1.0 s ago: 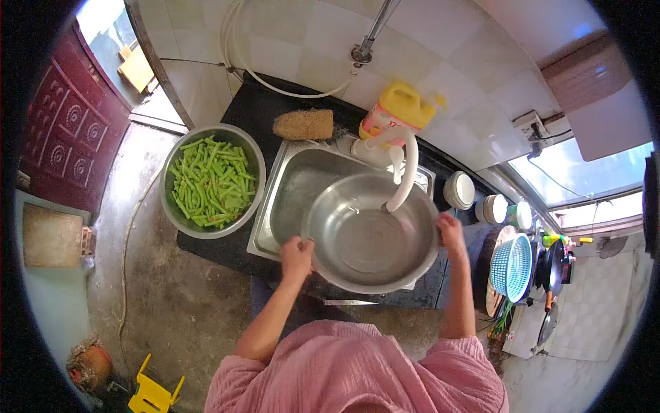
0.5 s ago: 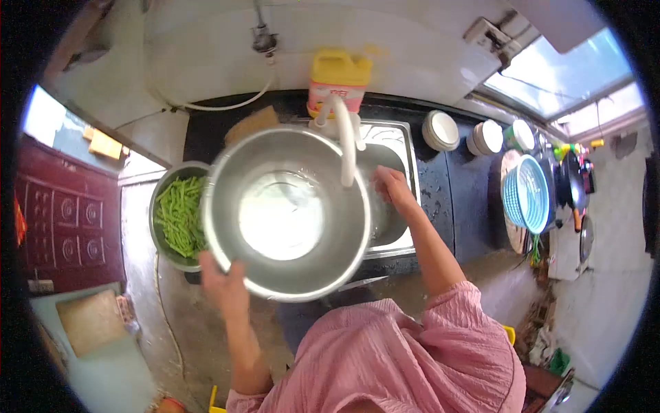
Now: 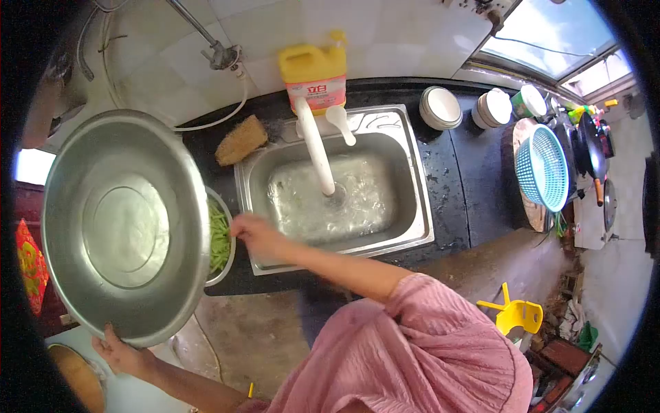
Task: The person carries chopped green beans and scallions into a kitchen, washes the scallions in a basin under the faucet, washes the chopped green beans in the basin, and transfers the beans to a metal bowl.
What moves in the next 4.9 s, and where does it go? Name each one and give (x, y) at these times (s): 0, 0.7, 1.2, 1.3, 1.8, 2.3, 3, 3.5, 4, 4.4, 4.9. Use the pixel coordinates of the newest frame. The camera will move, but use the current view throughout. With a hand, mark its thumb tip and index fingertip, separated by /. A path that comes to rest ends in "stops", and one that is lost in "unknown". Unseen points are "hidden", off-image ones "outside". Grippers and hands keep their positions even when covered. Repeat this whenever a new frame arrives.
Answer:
large steel basin: (126, 227) (161, 229) (238, 220) (252, 225) (267, 226) (323, 203) (333, 200) stops
smaller steel bowl: (217, 236) (217, 236) (217, 236) (217, 236) (217, 236) (217, 236) (217, 236) (201, 240) (274, 210) (274, 184) (262, 204)
chopped green beans: (218, 236) (218, 236) (218, 236) (218, 236) (218, 236) (218, 236) (218, 236) (200, 241) (277, 210) (325, 204) (336, 214)
left hand: (107, 324)/(100, 321) (131, 315)/(125, 314) (184, 281)/(176, 280) (200, 277)/(192, 275) (222, 282)/(212, 279) (284, 243)/(277, 241) (191, 275)/(186, 278) (196, 282)/(192, 274) (232, 239)/(218, 199) (249, 232)/(241, 190) (238, 256)/(212, 229)
right hand: (247, 238)/(239, 232) (389, 218)/(384, 217) (366, 225)/(364, 225) (374, 227)/(373, 225) (355, 215)/(354, 211) (397, 221)/(394, 210) (421, 205)/(429, 180) (370, 228)/(369, 213) (315, 224)/(325, 204) (334, 231)/(336, 218) (353, 193)/(350, 187)

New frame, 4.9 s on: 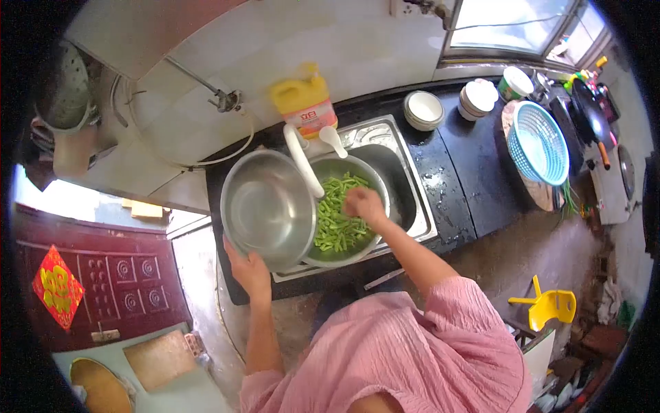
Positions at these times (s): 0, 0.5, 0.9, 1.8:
smaller steel bowl: (268, 211) (267, 235) (312, 217) (265, 204)
left hand: (251, 253)/(230, 233) (262, 266)/(246, 255) (294, 251)/(283, 238) (255, 226)/(250, 196)
right hand: (351, 199)/(349, 195) (328, 186)/(327, 183) (347, 190)/(348, 177) (334, 214)/(335, 211)

